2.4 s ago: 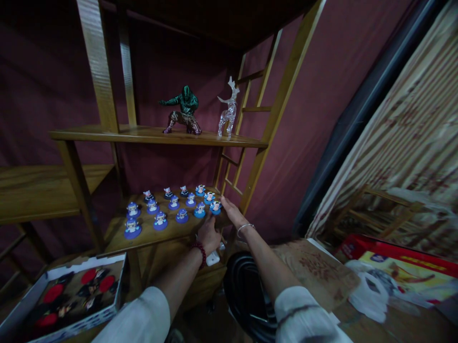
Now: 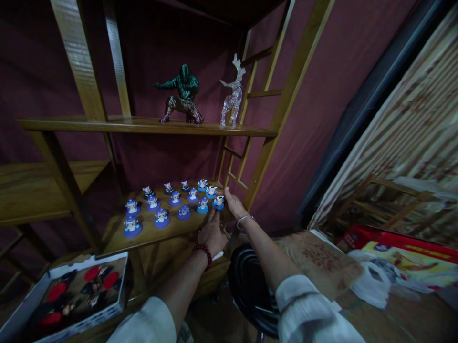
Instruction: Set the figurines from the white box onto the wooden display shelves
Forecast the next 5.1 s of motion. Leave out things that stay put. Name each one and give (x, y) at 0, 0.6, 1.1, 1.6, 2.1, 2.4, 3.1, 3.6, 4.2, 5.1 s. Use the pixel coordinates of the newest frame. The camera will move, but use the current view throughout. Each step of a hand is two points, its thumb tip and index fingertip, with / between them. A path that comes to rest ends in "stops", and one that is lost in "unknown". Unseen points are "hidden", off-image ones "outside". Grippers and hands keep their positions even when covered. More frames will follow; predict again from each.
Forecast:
left hand: (225, 231)/(220, 209) (226, 231)/(220, 210) (225, 233)/(220, 210) (225, 232)/(220, 210) (225, 233)/(219, 209) (224, 231)/(219, 210) (222, 232)/(218, 210) (223, 232)/(217, 211) (223, 235)/(217, 211) (221, 233)/(222, 225)

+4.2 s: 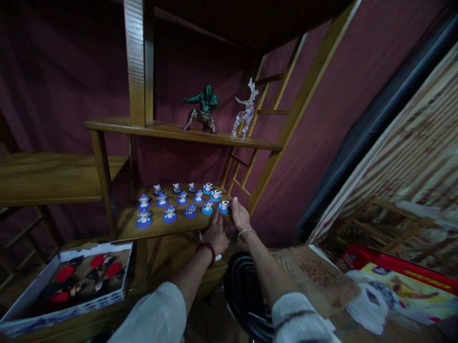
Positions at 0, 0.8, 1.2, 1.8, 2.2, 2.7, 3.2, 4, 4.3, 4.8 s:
left hand: (225, 237)/(221, 214) (224, 234)/(225, 227) (221, 234)/(226, 221) (220, 237)/(224, 221) (221, 239)/(228, 220) unknown
right hand: (235, 198)/(228, 200) (238, 195)/(228, 197) (221, 188)/(221, 183) (211, 188)/(208, 180) (210, 188)/(206, 182) (210, 190)/(207, 187) (208, 189)/(204, 184) (216, 197)/(214, 187) (217, 200)/(213, 191) (216, 202)/(213, 194)

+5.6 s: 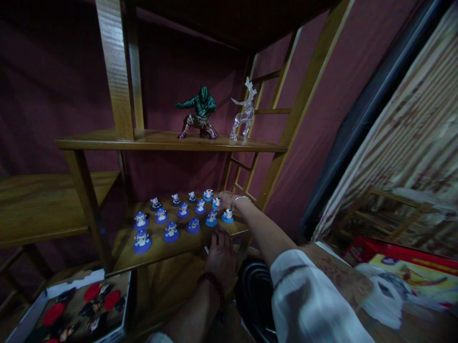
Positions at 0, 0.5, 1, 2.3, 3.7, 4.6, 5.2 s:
left hand: (230, 250)/(228, 233) (228, 252)/(228, 235) (230, 254)/(228, 233) (231, 257)/(229, 234) (233, 257)/(230, 233) (230, 272)/(226, 245) (198, 290)/(201, 269)
right hand: (220, 212)/(213, 203) (222, 202)/(220, 195) (225, 211)/(227, 201) (225, 220)/(227, 205) (224, 220)/(229, 203) (238, 236)/(238, 223) (204, 283)/(197, 275)

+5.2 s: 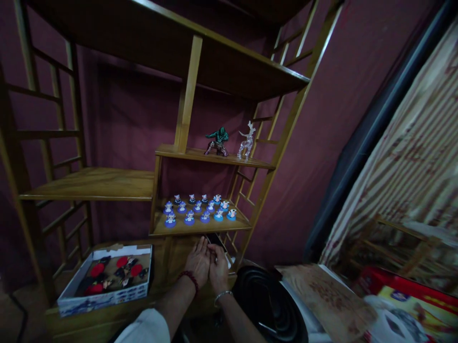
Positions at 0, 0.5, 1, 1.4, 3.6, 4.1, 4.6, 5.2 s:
left hand: (207, 257)/(209, 247) (162, 274)/(169, 266) (133, 294)/(145, 280) (128, 294)/(138, 282) unknown
right hand: (212, 253)/(207, 247) (169, 272)/(163, 266) (143, 285)/(135, 280) (140, 283)/(132, 281) (140, 277)/(134, 277) (139, 277)/(133, 277) unknown

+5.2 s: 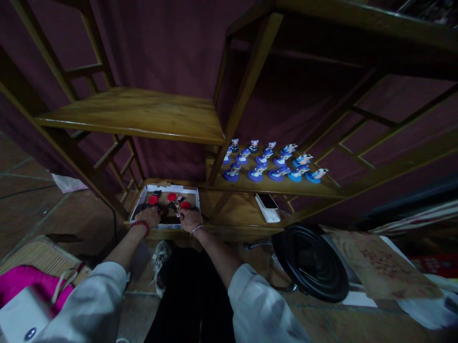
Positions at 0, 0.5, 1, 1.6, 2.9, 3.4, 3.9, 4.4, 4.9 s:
left hand: (160, 214)/(158, 213) (159, 212)/(161, 207) (165, 212)/(168, 208) (167, 217)/(171, 214) (164, 205)/(165, 203) (165, 206)/(165, 206) (163, 206)/(163, 205) (161, 207)/(154, 205) (157, 205)/(153, 205)

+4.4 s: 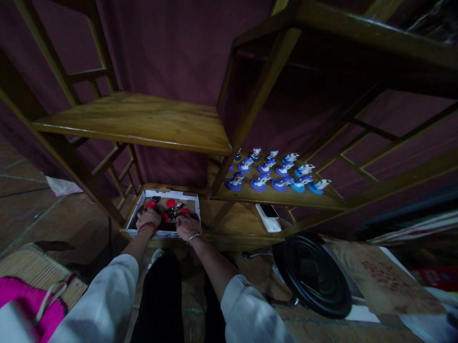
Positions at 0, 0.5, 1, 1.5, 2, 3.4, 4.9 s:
dark figurine on black round base: (155, 198) (155, 198) (155, 198) (155, 198) (156, 200) (172, 215) (179, 240)
dark-haired figurine on black base: (179, 205) (179, 205) (179, 205) (179, 205) (175, 206) (183, 219) (196, 241)
left hand: (160, 215)/(152, 212) (155, 212)/(151, 212) (153, 211)/(152, 211) (155, 210)/(155, 210) (158, 208)/(157, 208) (174, 216)/(176, 210) (174, 234)/(186, 240)
right hand: (178, 222)/(177, 222) (179, 222)/(178, 223) (180, 221)/(178, 221) (179, 217)/(175, 206) (178, 212)/(173, 208) (183, 223)/(180, 217) (193, 241)/(191, 236)

